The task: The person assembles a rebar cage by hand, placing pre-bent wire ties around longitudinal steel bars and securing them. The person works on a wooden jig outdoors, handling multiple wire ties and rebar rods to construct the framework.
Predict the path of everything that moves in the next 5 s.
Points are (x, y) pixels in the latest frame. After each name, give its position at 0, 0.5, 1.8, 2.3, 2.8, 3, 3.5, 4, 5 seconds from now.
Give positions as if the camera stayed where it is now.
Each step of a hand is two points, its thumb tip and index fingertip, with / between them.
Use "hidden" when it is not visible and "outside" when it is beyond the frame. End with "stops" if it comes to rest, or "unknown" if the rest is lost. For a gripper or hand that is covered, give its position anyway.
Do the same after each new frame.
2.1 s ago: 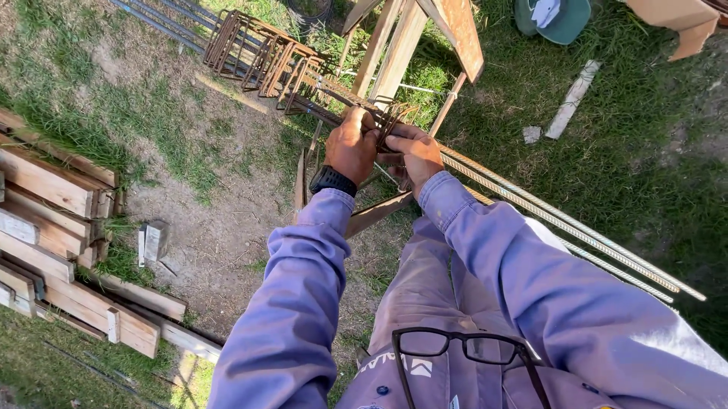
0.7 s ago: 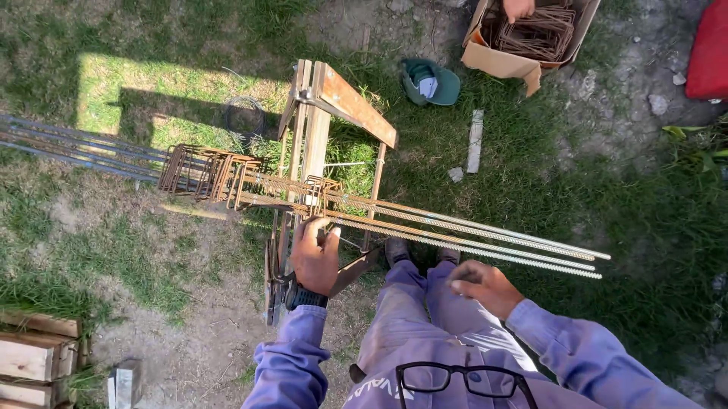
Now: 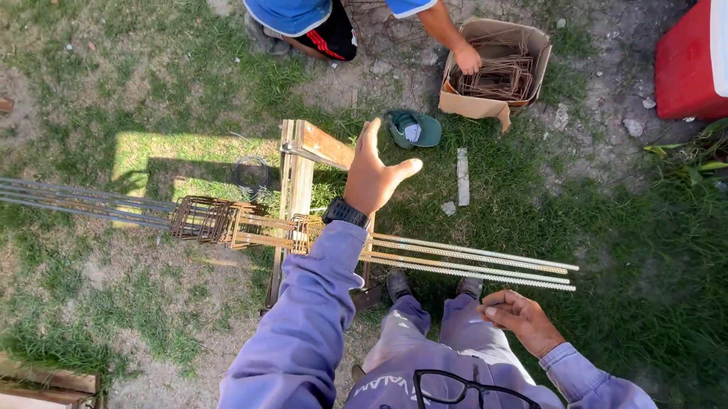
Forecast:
left hand: (416, 162)/(377, 124) (459, 186)/(435, 171) (458, 203)/(430, 185) outside outside (101, 169)/(47, 164) (278, 165)/(256, 149) (314, 183)/(299, 169) (256, 22)/(271, 32)
right hand: (488, 312)/(483, 306) (536, 312)/(530, 306) unknown

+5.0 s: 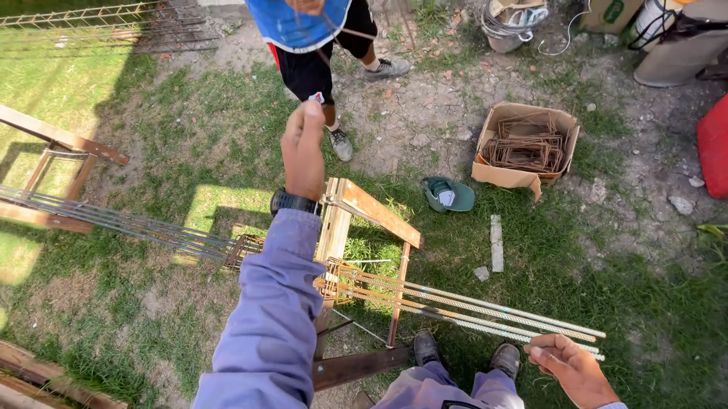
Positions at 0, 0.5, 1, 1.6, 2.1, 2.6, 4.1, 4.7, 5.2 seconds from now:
bunch of rusty wire stirrups: hidden hidden (425, 105) (467, 176) (529, 179) (639, 177) outside outside outside
rectangular wire stirrup: hidden hidden (274, 164) (259, 203) (376, 252) (444, 337) hidden hidden hidden
left hand: (309, 108)/(319, 114) (254, 74)/(274, 78) (293, 128)/(310, 136) (276, 214)/(277, 215) (363, 228)/(336, 197) (443, 298)/(434, 269) outside outside outside
right hand: (538, 350)/(532, 344) (546, 258)/(542, 249) (396, 100)/(460, 70) (447, 155)/(459, 118) (528, 165)/(521, 113) (637, 161)/(630, 126) outside outside outside

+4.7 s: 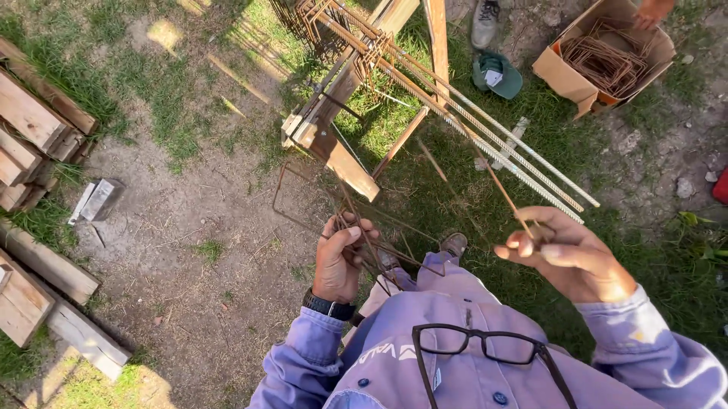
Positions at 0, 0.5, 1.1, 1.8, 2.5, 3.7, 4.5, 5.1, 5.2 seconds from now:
bunch of rusty wire stirrups: (347, 222) (325, 217) (302, 207) (326, 204) (330, 215) (373, 198) (341, 204) (376, 206) (372, 203)
rectangular wire stirrup: (483, 193) (431, 235) (497, 201) (587, 243) (475, 141) (460, 117) stops
rectangular wire stirrup: hidden hidden hidden hidden hidden hidden (416, 213) (419, 216) (439, 223)
left hand: (359, 233)/(352, 221) (334, 225)/(327, 211) (318, 223)/(315, 210) (337, 221)/(333, 208) (357, 232)/(345, 216) (399, 221)/(389, 201) (355, 230)/(353, 209) (398, 243)/(389, 215) (397, 237)/(384, 211)
right hand: (539, 251)/(508, 213) (439, 246)/(442, 249) (495, 210)/(495, 220) (634, 247)/(612, 242) (500, 127)/(498, 125) (429, 226)/(434, 228) (446, 240)/(442, 238) (424, 247)/(425, 248) (433, 242)/(434, 245)

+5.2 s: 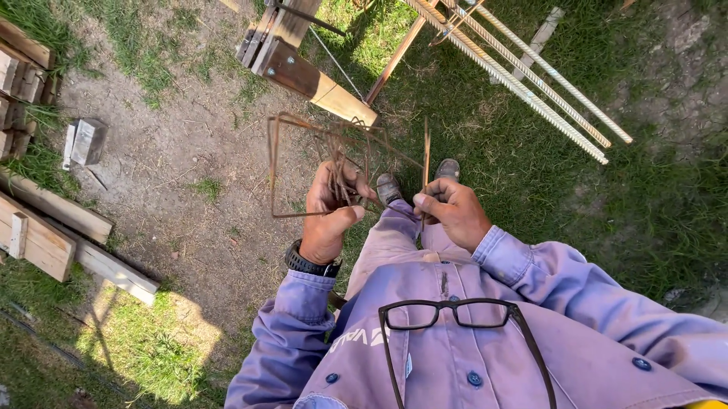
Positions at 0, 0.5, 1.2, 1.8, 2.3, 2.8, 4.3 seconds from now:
bunch of rusty wire stirrups: (333, 170) (277, 168) (306, 162) (302, 170) (293, 193) (303, 186) (339, 162)
rectangular wire stirrup: (425, 176) (481, 176) (586, 193) (576, 117) (491, 62) stops
rectangular wire stirrup: hidden hidden hidden hidden hidden (397, 192) (425, 188)
left hand: (365, 212)/(350, 178) (308, 191)/(293, 168) (330, 188)/(318, 166) (331, 197)/(320, 174) (324, 218)/(312, 193) (326, 215)/(320, 183) (338, 183)/(344, 147)
right hand: (419, 198)/(421, 200) (506, 192)/(503, 196) (636, 192)/(621, 200) (618, 97)/(610, 109) (522, 29)/(524, 41) (429, 165)/(428, 159) (478, 189)/(472, 189)

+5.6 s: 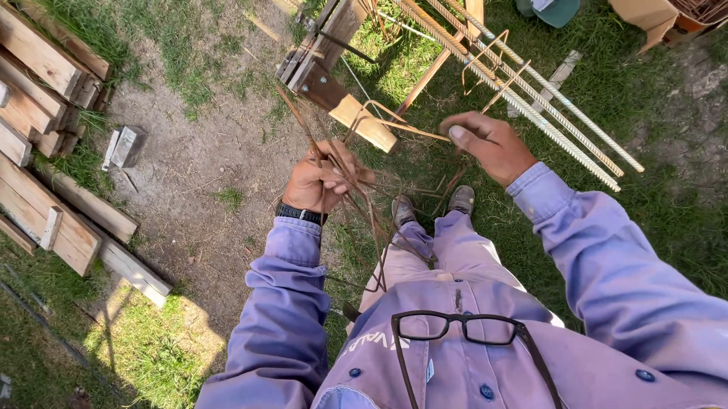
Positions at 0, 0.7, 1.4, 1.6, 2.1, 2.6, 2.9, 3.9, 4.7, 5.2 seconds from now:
bunch of rusty wire stirrups: (347, 193) (350, 204) (359, 195) (357, 191) (340, 188) (338, 179) (344, 173) (329, 183) (378, 229) (370, 211)
rectangular wire stirrup: (419, 153) (426, 170) (460, 140) (511, 117) (619, 158) (639, 191) (712, 223) (523, 109) (528, 100) (528, 100)
left hand: (343, 177)/(349, 168) (344, 191)/(349, 187) (360, 182)/(366, 173) (355, 179)/(359, 172) (331, 176)/(331, 167) (330, 168)/(334, 159) (333, 164)/(334, 152) (335, 180)/(336, 171) (392, 219)/(392, 231) (378, 203)/(385, 202)
right hand: (453, 134)/(445, 131) (484, 164)/(475, 157) (498, 176)/(489, 174) (533, 165)/(521, 167) (622, 199)/(604, 194) (704, 213)/(691, 221) outside (525, 114)/(531, 113) (419, 174)/(416, 132) (538, 233)/(539, 232)

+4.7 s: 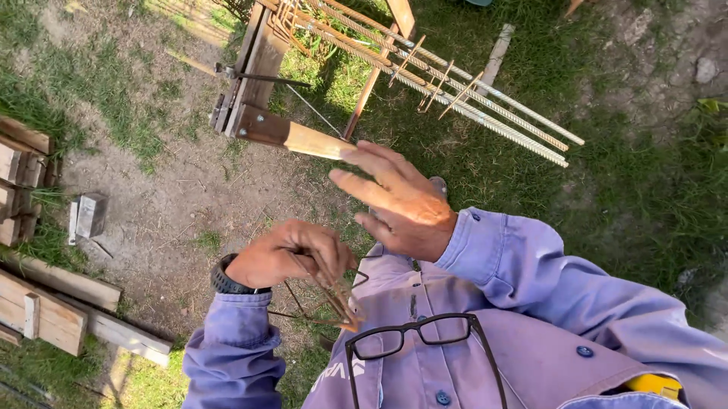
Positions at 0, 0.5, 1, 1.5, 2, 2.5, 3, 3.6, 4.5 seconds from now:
bunch of rusty wire stirrups: (321, 284) (316, 259) (296, 239) (280, 215) (286, 207) (294, 194) (296, 193) (284, 185) (284, 200)
rectangular wire stirrup: hidden (485, 213) (584, 172) (502, 118) (480, 110) (470, 113) stops
rectangular wire stirrup: hidden hidden hidden hidden hidden (371, 252) (380, 241) (384, 234) (386, 246)
left hand: (332, 272)/(337, 282) (324, 248)/(329, 246) (300, 230)/(301, 218) (282, 215)/(276, 200) (285, 199)/(276, 191) (279, 180)/(289, 177) (276, 176)/(297, 177) (265, 177)/(285, 177) (264, 200)/(273, 191)
right hand: (353, 215)/(338, 176) (493, 232)/(494, 229) (588, 177)/(582, 176) (510, 121)/(511, 121) (480, 109)/(484, 109) (394, 203)/(381, 202) (402, 205)/(404, 196) (389, 228)/(398, 216) (404, 219)/(394, 219)

